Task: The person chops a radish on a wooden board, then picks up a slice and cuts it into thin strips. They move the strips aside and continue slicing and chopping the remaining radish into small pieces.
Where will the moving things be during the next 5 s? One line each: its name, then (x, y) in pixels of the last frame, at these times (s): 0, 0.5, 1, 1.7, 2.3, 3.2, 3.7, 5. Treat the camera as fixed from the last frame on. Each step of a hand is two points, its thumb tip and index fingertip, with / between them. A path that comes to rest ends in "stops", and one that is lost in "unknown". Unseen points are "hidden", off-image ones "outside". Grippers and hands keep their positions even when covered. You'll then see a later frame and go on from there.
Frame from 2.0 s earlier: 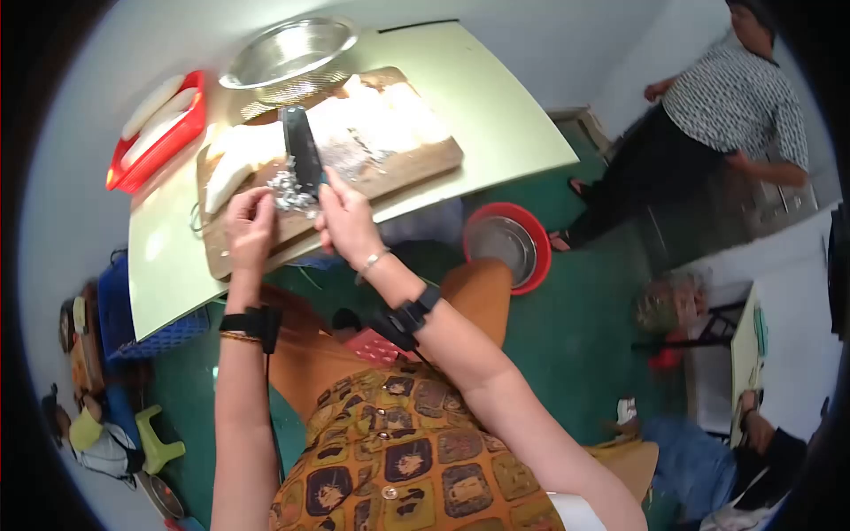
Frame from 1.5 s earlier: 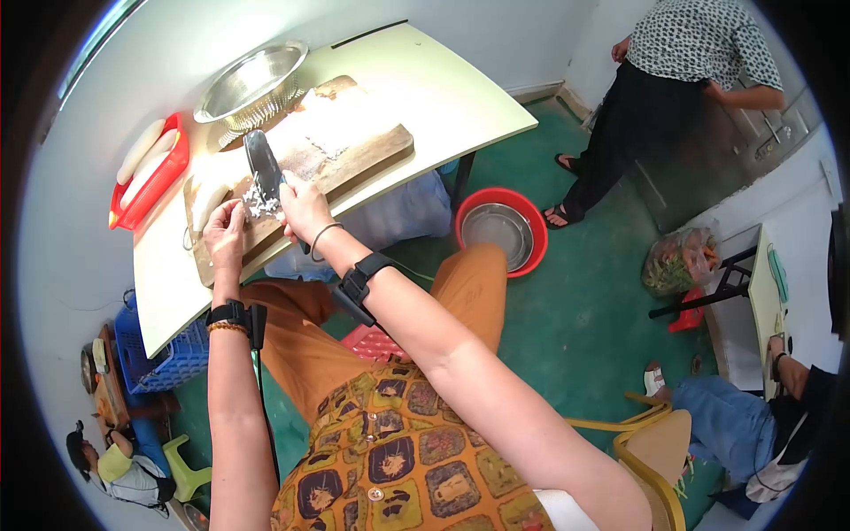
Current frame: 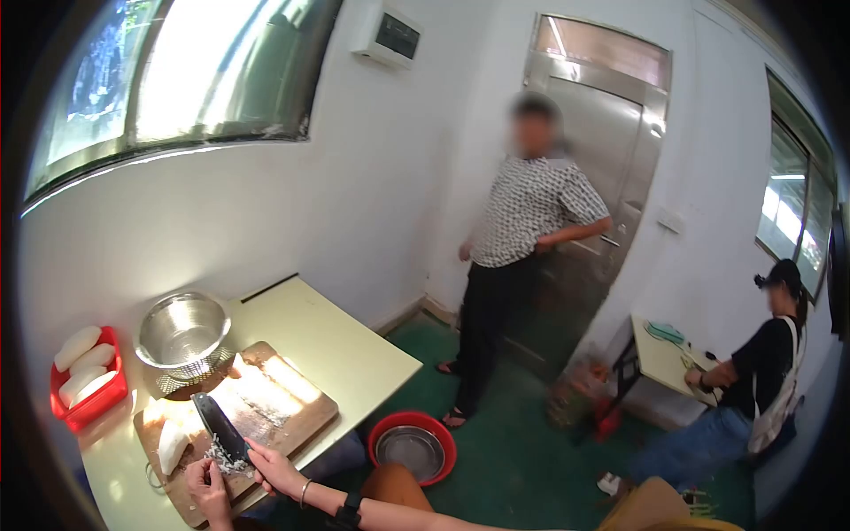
left hand: (212, 467)/(212, 466) (212, 466)/(210, 467) (213, 464)/(210, 460) (210, 463)/(208, 462) (212, 463)/(205, 454) (216, 463)/(209, 457) (198, 457)/(187, 443) (187, 439)/(209, 427)

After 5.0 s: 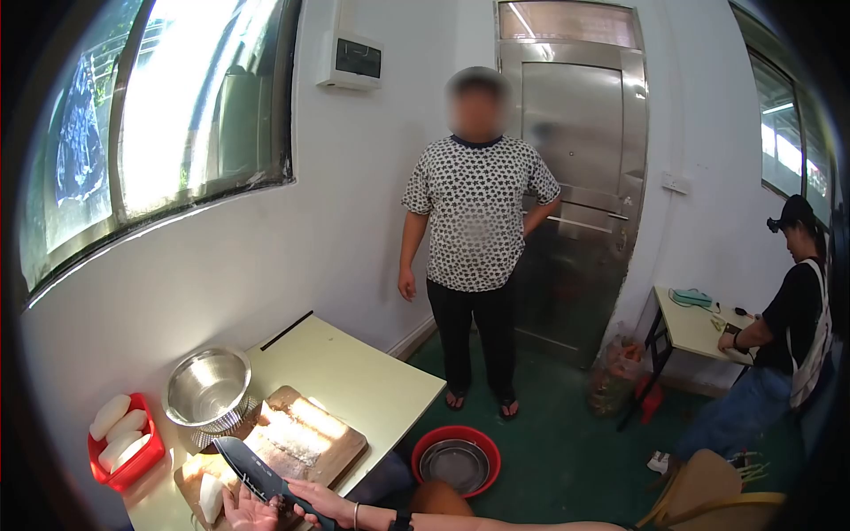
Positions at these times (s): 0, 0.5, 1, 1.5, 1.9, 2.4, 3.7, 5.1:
black kitchen knife: (262, 479) (259, 484) (255, 488) (261, 490) (276, 493) (321, 438) outside (278, 490)
left hand: (224, 489)/(243, 475) (220, 491)/(239, 481) (219, 490)/(235, 479) (211, 489)/(234, 476) (214, 494)/(224, 485) (233, 488)/(231, 482) (268, 499)/(254, 492) (259, 502)/(239, 489)
right hand: (290, 484)/(278, 477) (288, 490)/(276, 482) (284, 489)/(273, 484) (286, 489)/(274, 484) (306, 490)/(292, 485) (359, 464)/(348, 449) outside (316, 510)/(309, 495)

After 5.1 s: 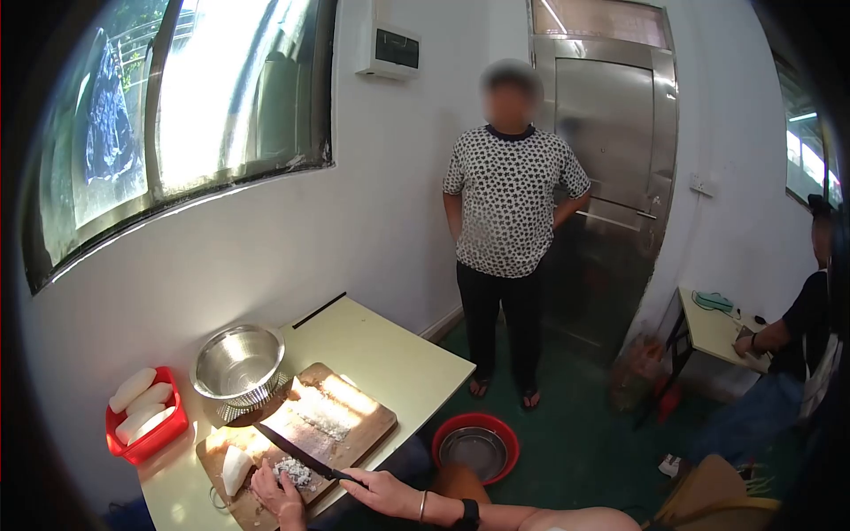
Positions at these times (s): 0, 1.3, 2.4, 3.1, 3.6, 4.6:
left hand: (284, 475)/(264, 461) (266, 476)/(250, 464) (285, 468)/(275, 455) (287, 478)/(274, 470) (267, 483)/(255, 470) (258, 470)/(245, 461)
right hand: (345, 482)/(339, 467) (348, 477)/(342, 468) (338, 480)/(323, 463) (324, 481)/(311, 464) (320, 492)/(303, 472) (320, 471)/(307, 457)

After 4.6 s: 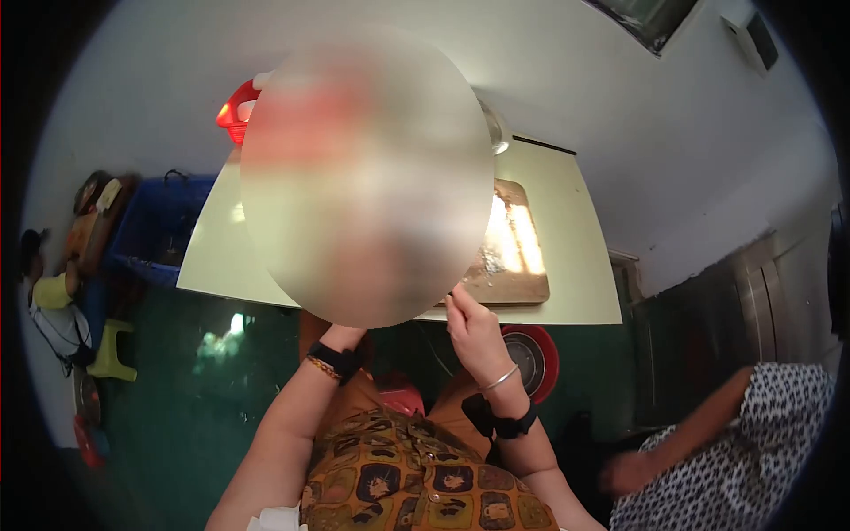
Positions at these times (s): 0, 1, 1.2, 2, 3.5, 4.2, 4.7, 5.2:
black kitchen knife: hidden (411, 262) (410, 261) (436, 254) (413, 247) stops
left hand: (381, 242)/(375, 221) (371, 248)/(364, 225) (374, 248)/(366, 225) (400, 260)/(387, 217) (388, 261)/(386, 247) (378, 261)/(379, 248) (390, 259)/(392, 246) (386, 259)/(389, 254)
right hand: (449, 303)/(449, 277) (434, 313)/(436, 282) (433, 307)/(435, 278) (455, 304)/(460, 275) (432, 292)/(436, 262) stops

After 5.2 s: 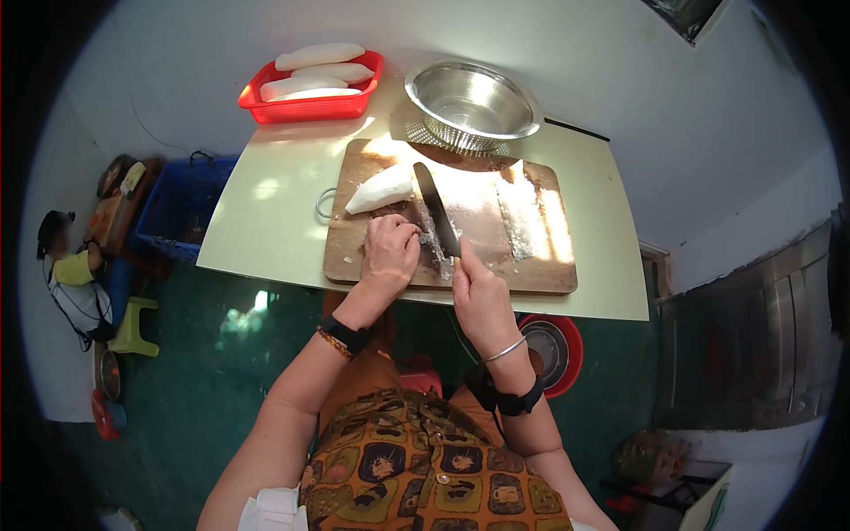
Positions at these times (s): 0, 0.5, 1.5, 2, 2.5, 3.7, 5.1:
black kitchen knife: (441, 218) (434, 221) (435, 217) (431, 222) (463, 221) (459, 226) (454, 222)
right hand: (457, 267)/(463, 238) (452, 265)/(457, 238) (449, 265)/(458, 236) (446, 269)/(455, 242) (479, 264)/(485, 240) stops

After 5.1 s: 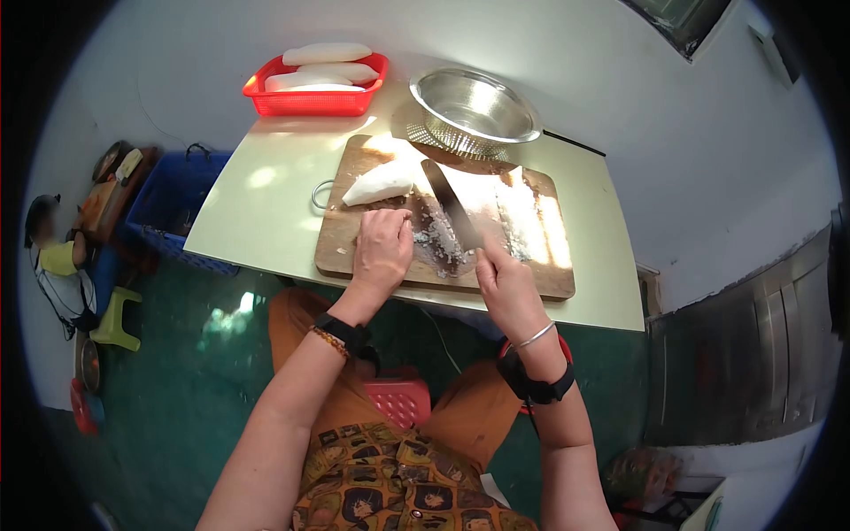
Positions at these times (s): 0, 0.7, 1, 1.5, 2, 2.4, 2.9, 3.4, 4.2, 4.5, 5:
black kitchen knife: (456, 214) (459, 220) (455, 220) (455, 216) (452, 216) (454, 216) (451, 222) (458, 219) (458, 213) (460, 218) (472, 208)

